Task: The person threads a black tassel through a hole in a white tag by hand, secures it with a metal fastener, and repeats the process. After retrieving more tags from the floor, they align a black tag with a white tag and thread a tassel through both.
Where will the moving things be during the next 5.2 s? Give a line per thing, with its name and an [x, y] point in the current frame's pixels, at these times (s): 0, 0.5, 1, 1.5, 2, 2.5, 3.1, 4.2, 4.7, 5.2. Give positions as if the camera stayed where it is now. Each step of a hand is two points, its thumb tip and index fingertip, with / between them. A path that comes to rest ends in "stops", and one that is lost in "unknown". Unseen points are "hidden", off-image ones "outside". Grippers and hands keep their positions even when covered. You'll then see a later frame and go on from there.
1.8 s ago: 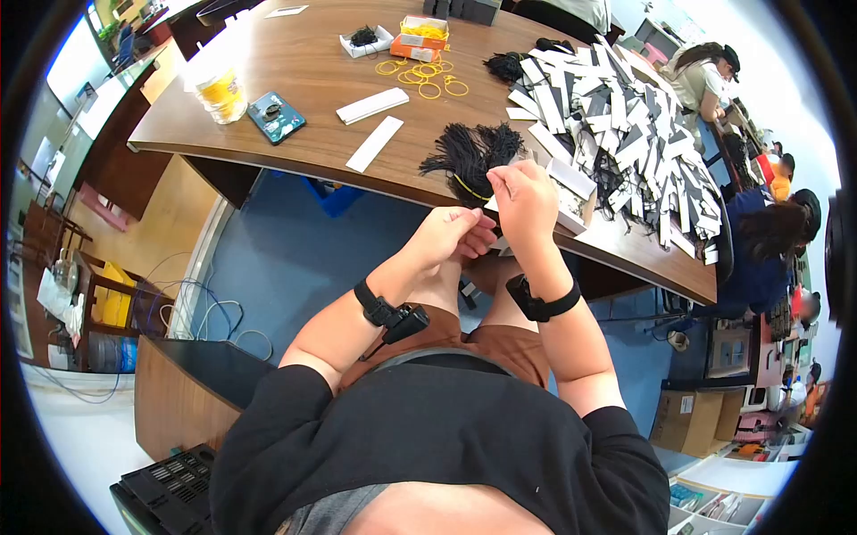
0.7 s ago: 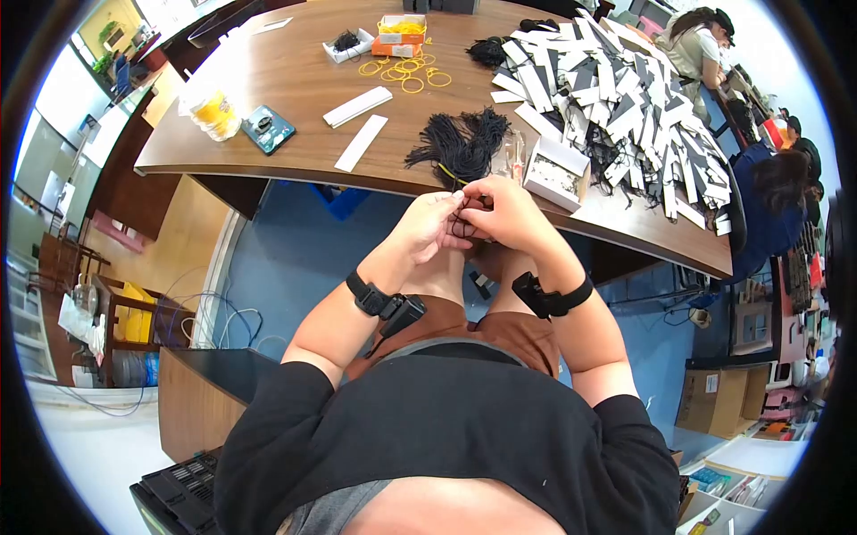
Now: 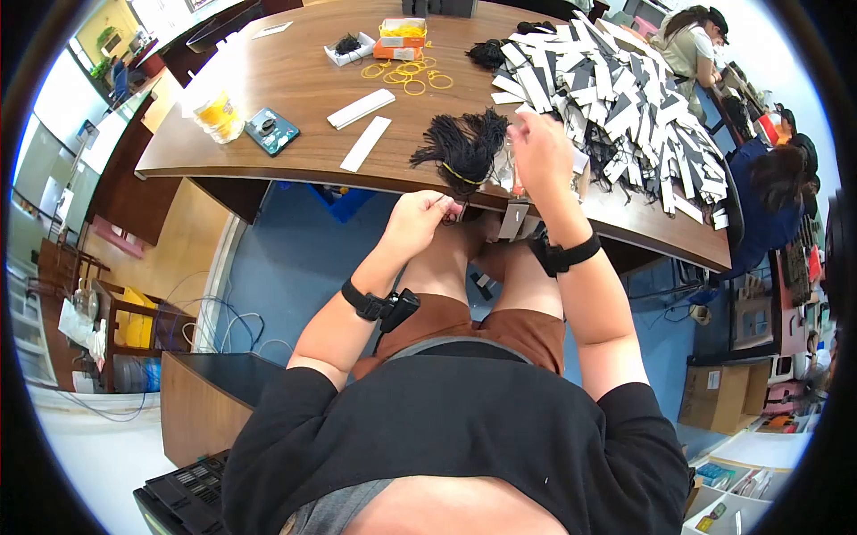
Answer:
black tassel string: [455, 214] [492, 220] [530, 214] [528, 215] [534, 202] [529, 203] [521, 199] [534, 209] [527, 208] [524, 218]
small metal fastener: hidden hidden hidden hidden hidden hidden [557, 156] [539, 208] [531, 203] hidden
left hand: [449, 201]/[456, 208] [496, 227]/[507, 245] [523, 215]/[534, 217] [525, 207]/[537, 212] [535, 209]/[542, 213] [524, 202]/[528, 210] [512, 199]/[517, 202] [527, 212]/[529, 213] [524, 218]/[526, 215] [516, 224]/[517, 226]
right hand: [509, 126]/[522, 128] [499, 217]/[482, 229] [523, 223]/[518, 230] [520, 234]/[519, 240] [542, 208]/[539, 203] [554, 165]/[557, 169] [561, 158]/[563, 156] [542, 217]/[537, 213] [534, 210]/[529, 204] [538, 225]/[534, 200]

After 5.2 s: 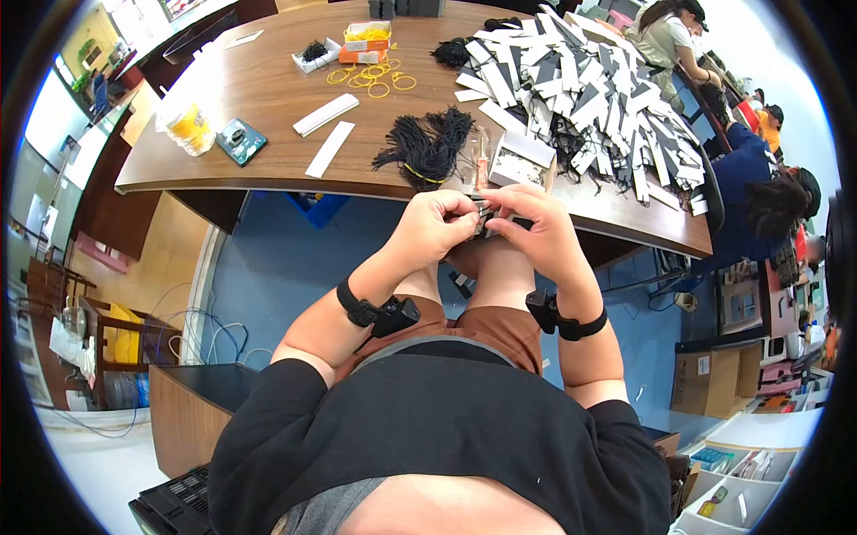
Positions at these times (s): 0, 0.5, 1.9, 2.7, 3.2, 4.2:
black tassel string: [481, 214] [471, 218] [480, 230] [490, 226] [490, 219] [495, 233]
small metal fastener: hidden hidden hidden hidden [490, 218] [501, 235]
left hand: [474, 221]/[476, 223] [468, 219]/[461, 220] [474, 234]/[476, 231] [485, 226]/[486, 228] [479, 218]/[483, 219] [485, 235]/[484, 231]
right hand: [495, 221]/[488, 196] [507, 221]/[512, 218] [489, 226]/[486, 239] [489, 232]/[493, 229] [496, 230]/[499, 219] [519, 230]/[508, 238]

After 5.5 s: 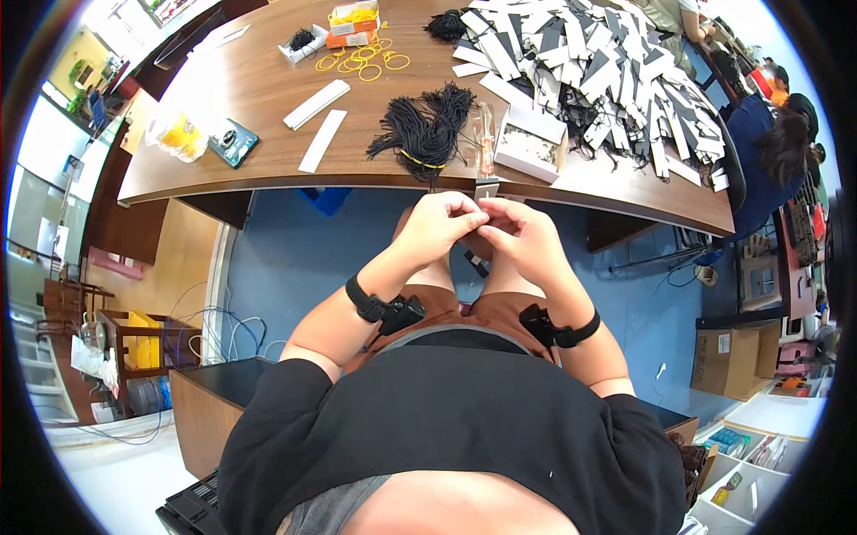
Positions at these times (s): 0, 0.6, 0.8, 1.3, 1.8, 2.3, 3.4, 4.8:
white paper tag: [486, 191] [486, 191] [486, 191] [486, 191] [480, 201] [479, 205] [489, 217] [459, 254]
left hand: [483, 216]/[481, 220] [481, 220]/[480, 222] [477, 217]/[473, 216] [486, 214]/[489, 215] [481, 218]/[484, 218] [479, 219]/[481, 224] [449, 233]/[448, 236] [474, 244]/[484, 239]
right hand: [485, 226]/[481, 212] [490, 223]/[488, 216] [498, 215]/[498, 213] [487, 217]/[484, 222] [493, 201]/[493, 188] [491, 208]/[495, 203] [520, 205]/[512, 201] [557, 191]/[540, 192]

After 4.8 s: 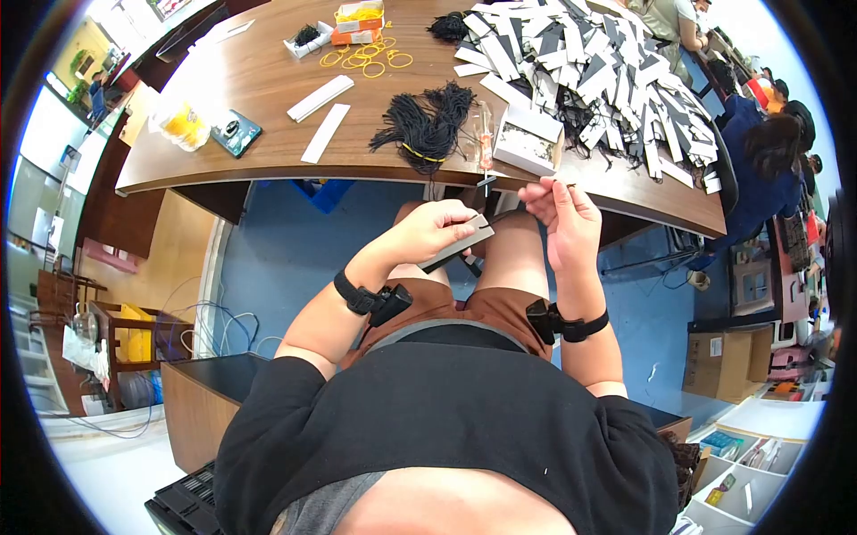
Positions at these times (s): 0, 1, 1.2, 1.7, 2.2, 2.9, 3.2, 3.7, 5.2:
white paper tag: [325, 132] [326, 126] [396, 144] [474, 214] [477, 223] [483, 185] stops
black tassel string: hidden hidden hidden hidden hidden hidden hidden [421, 186] [469, 213]
left hand: [473, 234]/[482, 230] [318, 150]/[308, 128] [374, 164]/[377, 153] [458, 227]/[462, 220] [450, 220]/[452, 202] [314, 500]/outside [364, 389]/[370, 402] [415, 201]/[421, 197] [481, 213]/[477, 233]
right hand: [554, 184]/[537, 185] [535, 158]/[530, 145] [485, 193]/[479, 176] [487, 211]/[493, 224] [482, 214]/[485, 225] [441, 148]/[449, 148] [421, 143]/[431, 140] [416, 157]/[424, 150] [477, 203]/[466, 201]

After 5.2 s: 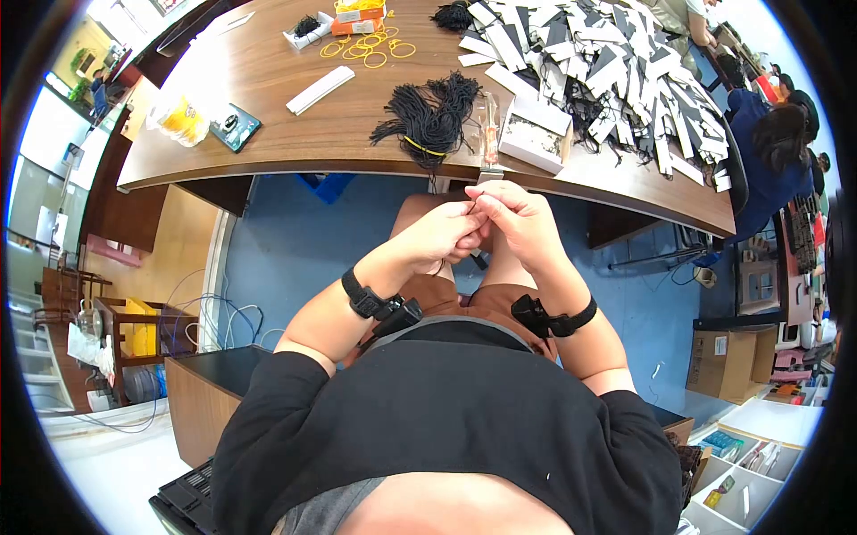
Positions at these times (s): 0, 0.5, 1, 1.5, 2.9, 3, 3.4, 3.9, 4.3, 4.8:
black tassel string: [473, 210] [492, 199] [493, 199] [483, 189] [491, 192] [490, 192] [489, 194] [485, 196] [480, 196] [485, 203]
small metal fastener: hidden hidden hidden [557, 116] [499, 190] [500, 189] [497, 191] [486, 194] [484, 193] [487, 201]
left hand: [485, 210]/[481, 231] [488, 200]/[493, 211] [486, 201]/[493, 207] [478, 194]/[485, 195] [485, 199]/[491, 199] [484, 200]/[491, 198] [484, 200]/[489, 200] [480, 199]/[486, 201] [474, 204]/[478, 210] [479, 208]/[482, 211]
right hand: [481, 200]/[470, 198] [499, 187]/[485, 186] [555, 144]/[558, 142] [556, 119]/[560, 115] [512, 189]/[507, 187] [515, 188]/[511, 184] [513, 188]/[507, 186] [491, 200]/[485, 193] [490, 202]/[484, 178] [498, 209]/[496, 201]

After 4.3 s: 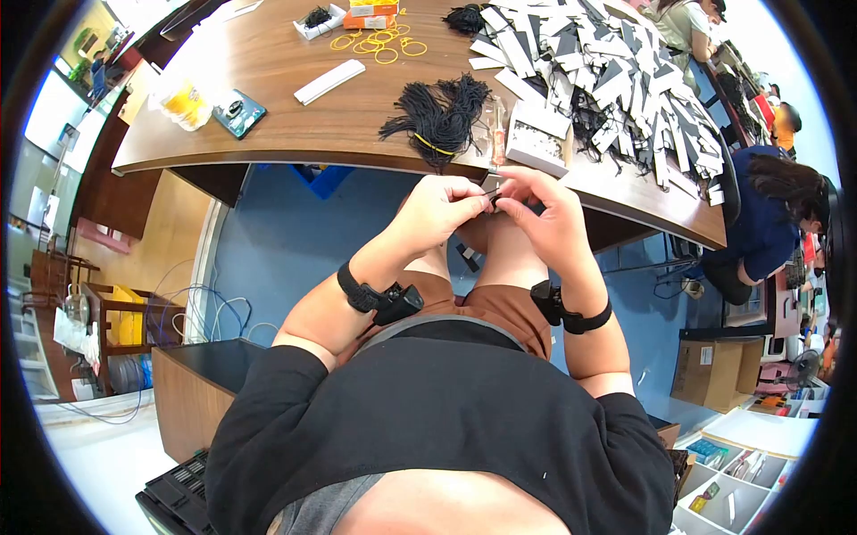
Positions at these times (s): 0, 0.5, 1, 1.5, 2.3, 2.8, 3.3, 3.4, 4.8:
black tassel string: [491, 197] [496, 203] [459, 239] [493, 207] [504, 217] [504, 211] [507, 211] [508, 208] [519, 207]
small metal fastener: [495, 194] [497, 202] hidden hidden hidden hidden hidden hidden [525, 209]
left hand: [484, 204]/[487, 210] [489, 208]/[491, 211] [481, 181]/[481, 195] [493, 217]/[493, 212] [496, 223]/[503, 217] [503, 217]/[500, 212] [505, 214]/[501, 214] [503, 211]/[500, 211] [511, 209]/[511, 208]
right hand: [501, 202]/[497, 178] [509, 210]/[508, 202] [519, 223]/[520, 215] [503, 210]/[504, 205] [514, 216]/[511, 226] [510, 221]/[511, 217] [508, 219]/[510, 213] [510, 216]/[511, 211] [541, 211]/[535, 205]

